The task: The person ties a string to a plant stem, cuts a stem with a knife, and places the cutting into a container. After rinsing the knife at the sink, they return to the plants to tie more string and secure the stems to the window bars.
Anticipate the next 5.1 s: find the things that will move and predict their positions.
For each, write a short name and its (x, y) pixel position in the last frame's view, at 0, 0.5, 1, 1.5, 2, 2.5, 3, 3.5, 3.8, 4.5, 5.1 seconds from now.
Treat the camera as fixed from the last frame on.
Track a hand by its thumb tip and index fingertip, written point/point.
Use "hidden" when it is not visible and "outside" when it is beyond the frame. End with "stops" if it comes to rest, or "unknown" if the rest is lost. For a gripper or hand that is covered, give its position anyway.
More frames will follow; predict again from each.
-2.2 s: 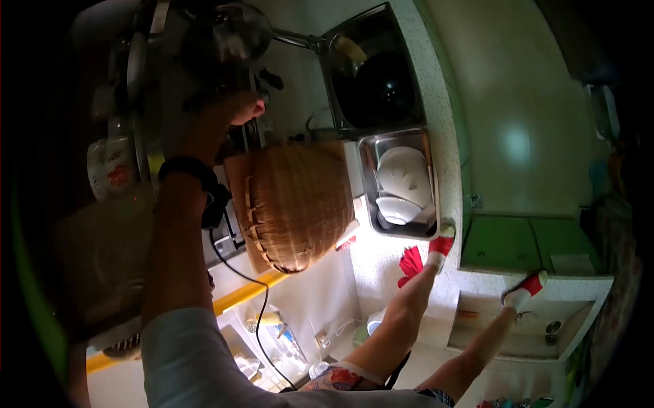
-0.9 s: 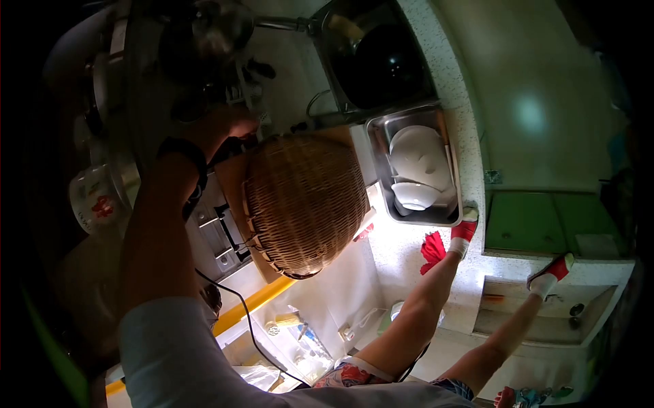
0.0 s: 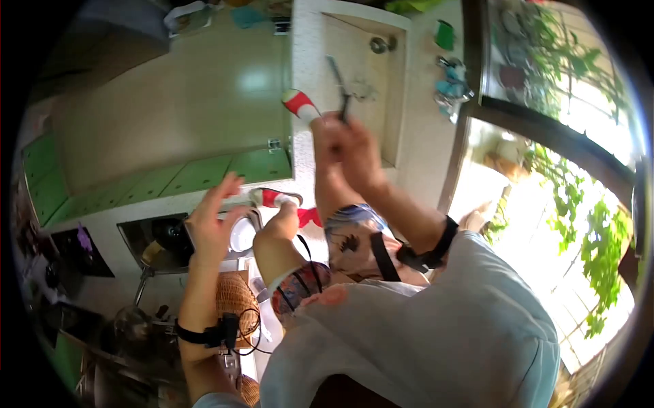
small black-handled knife: (342, 96) (493, 207) (527, 223) (543, 258) (561, 306) (579, 304) (590, 287) hidden hidden hidden hidden
left hand: (247, 205)/(233, 174) (262, 192)/(258, 185) (531, 217)/(525, 204) (555, 255)/(555, 254) (609, 288)/(606, 286) (614, 268)/(613, 264) (607, 277)/(605, 273) (603, 285)/(602, 280) stops
right hand: (337, 127)/(326, 129) (488, 218)/(479, 221) (525, 232)/(519, 236) (542, 271)/(532, 266) (560, 310)/(558, 306) (580, 306)/(581, 299) (594, 287)/(594, 280) (594, 281)/(595, 275) (592, 277)/(594, 273) (587, 280)/(593, 277) (594, 285)/(596, 285)

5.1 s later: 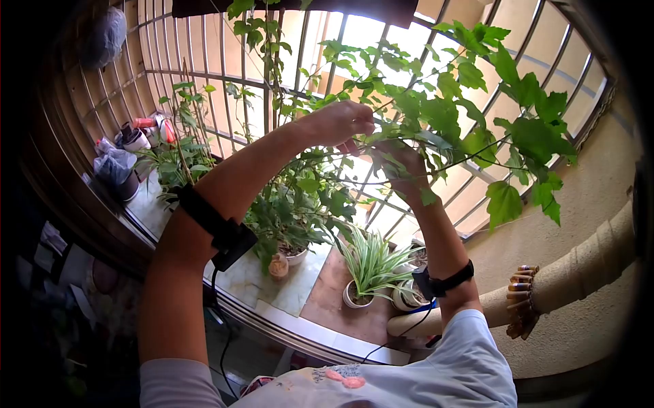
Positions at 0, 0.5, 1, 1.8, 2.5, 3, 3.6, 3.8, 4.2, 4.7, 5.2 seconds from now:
small black-handled knife: hidden hidden hidden hidden hidden (384, 174) (386, 178) (387, 177) (386, 177) (377, 174) (367, 170)
left hand: (375, 126)/(368, 133) (373, 122)/(365, 130) (371, 121)/(364, 129) (368, 126)/(361, 131) (368, 132)/(362, 138) (367, 132)/(361, 139) (368, 139)/(363, 146) (367, 138)/(361, 145) (368, 138)/(363, 146) (362, 134)/(354, 144) (360, 128)/(358, 138)
right hand: (376, 156)/(375, 148) (380, 158)/(376, 142) (380, 159)/(374, 144) (389, 156)/(392, 170) (382, 164)/(379, 164) (377, 158)/(376, 170) (379, 161)/(380, 177) (378, 159)/(379, 173) (377, 162)/(372, 173) (368, 166)/(363, 170) (361, 165)/(353, 164)

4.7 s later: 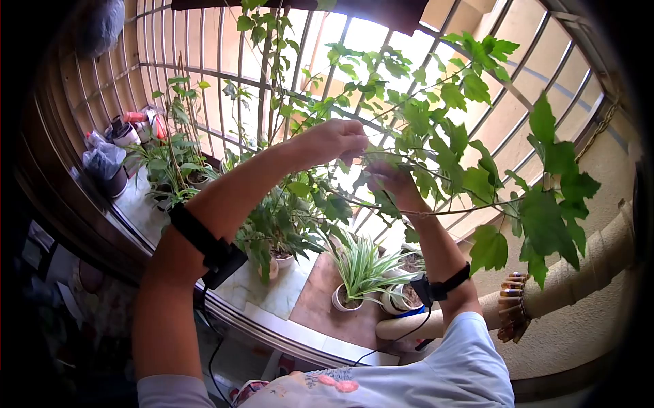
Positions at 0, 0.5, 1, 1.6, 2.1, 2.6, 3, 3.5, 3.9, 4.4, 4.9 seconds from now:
small black-handled knife: (379, 181) (369, 177) (369, 182) (389, 176) (392, 165) (393, 157) (409, 145) (400, 188) (420, 199) (444, 211) (337, 338)
thin white string: hidden hidden hidden hidden hidden hidden hidden hidden hidden (184, 330) (140, 360)
left hand: (369, 141)/(359, 151) (366, 135)/(363, 145) (365, 131)/(364, 141) (356, 109)/(357, 118) (358, 119)/(357, 127) (346, 133)/(342, 135) (341, 195)/(343, 191) (344, 213)/(344, 210) (347, 133)/(347, 130) (112, 374)/(114, 357) (124, 398)/(122, 397)
right hand: (371, 173)/(366, 177) (364, 172)/(355, 170) (366, 162)/(356, 163) (384, 156)/(376, 153) (379, 150)/(377, 140) (374, 154)/(374, 131) (393, 128)/(387, 124) (376, 187)/(376, 171) (400, 164)/(394, 161) (435, 219)/(424, 200) (319, 333)/(310, 325)

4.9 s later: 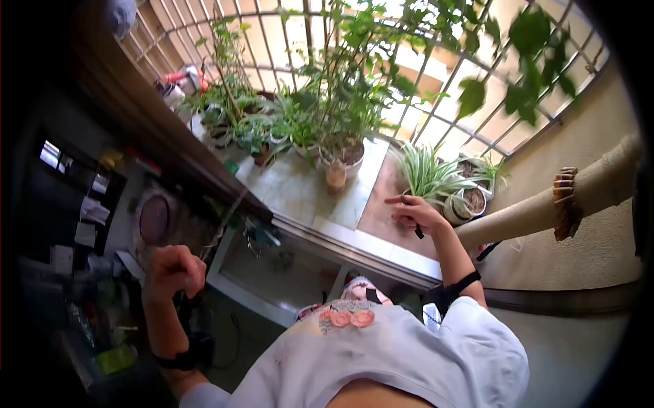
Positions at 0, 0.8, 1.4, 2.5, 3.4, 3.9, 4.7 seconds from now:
small black-handled knife: (413, 217) (373, 259) (330, 232) (389, 255) (350, 226) stops
thin white string: (225, 222) (227, 314) (240, 309) (247, 292) (281, 281) (226, 313) (214, 311)
left hand: (195, 278)/(193, 279) (202, 364)/(202, 365) (218, 353)/(218, 352) (176, 354)/(179, 356) (265, 309)/(266, 312) (200, 309)/(202, 310) (165, 298)/(177, 315)
right hand: (397, 208)/(388, 203) (367, 261)/(374, 264) (317, 213)/(309, 220) (380, 244)/(381, 238) (307, 255)/(303, 252) (217, 303)/(217, 298) (228, 236)/(236, 245)

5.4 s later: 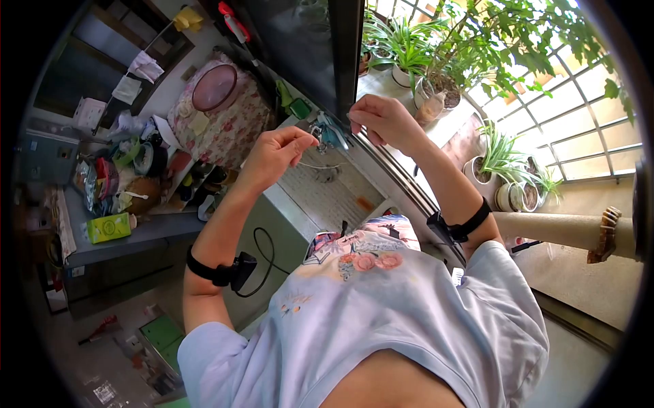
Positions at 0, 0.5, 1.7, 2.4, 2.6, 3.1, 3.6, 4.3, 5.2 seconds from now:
thin white string: (325, 167) (332, 179) (372, 169) (405, 177) (476, 213) (461, 220) (453, 214) stops
left hand: (310, 139)/(315, 145) (323, 152)/(328, 160) (389, 157)/(392, 165) (339, 110)/(342, 111) (377, 97)/(379, 98) (415, 102)/(415, 106) (448, 49)/(442, 66) outside outside
right hand: (355, 116)/(355, 120) (429, 173)/(429, 172) (380, 199)/(374, 187) (479, 219)/(477, 222) (504, 233)/(501, 235) (474, 230)/(475, 228) (491, 207)/(491, 213) (566, 95)/(565, 94) outside

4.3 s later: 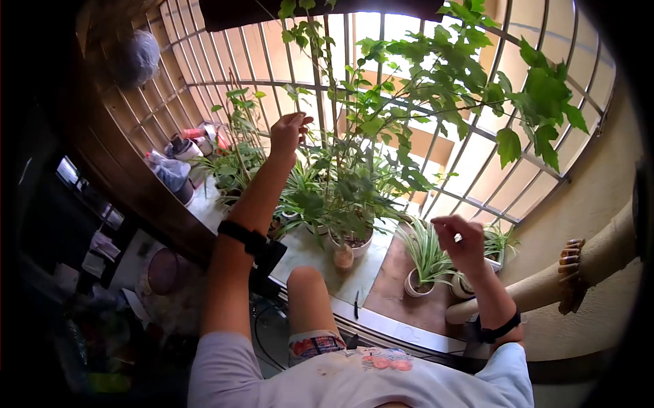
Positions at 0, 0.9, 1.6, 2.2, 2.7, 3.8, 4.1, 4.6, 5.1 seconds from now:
left hand: (301, 115)/(306, 114) (325, 107)/(324, 95) (332, 112)/(332, 99) (295, 108)/(295, 101) (301, 78)/(299, 71) (303, 100)/(306, 104) (302, 103)/(303, 104) (299, 105)/(302, 105) (303, 104)/(307, 105)
right hand: (438, 226)/(436, 225) (327, 99)/(337, 91) (421, 200)/(419, 206) (413, 359)/(411, 366) outside (391, 141)/(386, 133) (329, 105)/(328, 104) (319, 110)/(319, 107) (334, 105)/(329, 100)

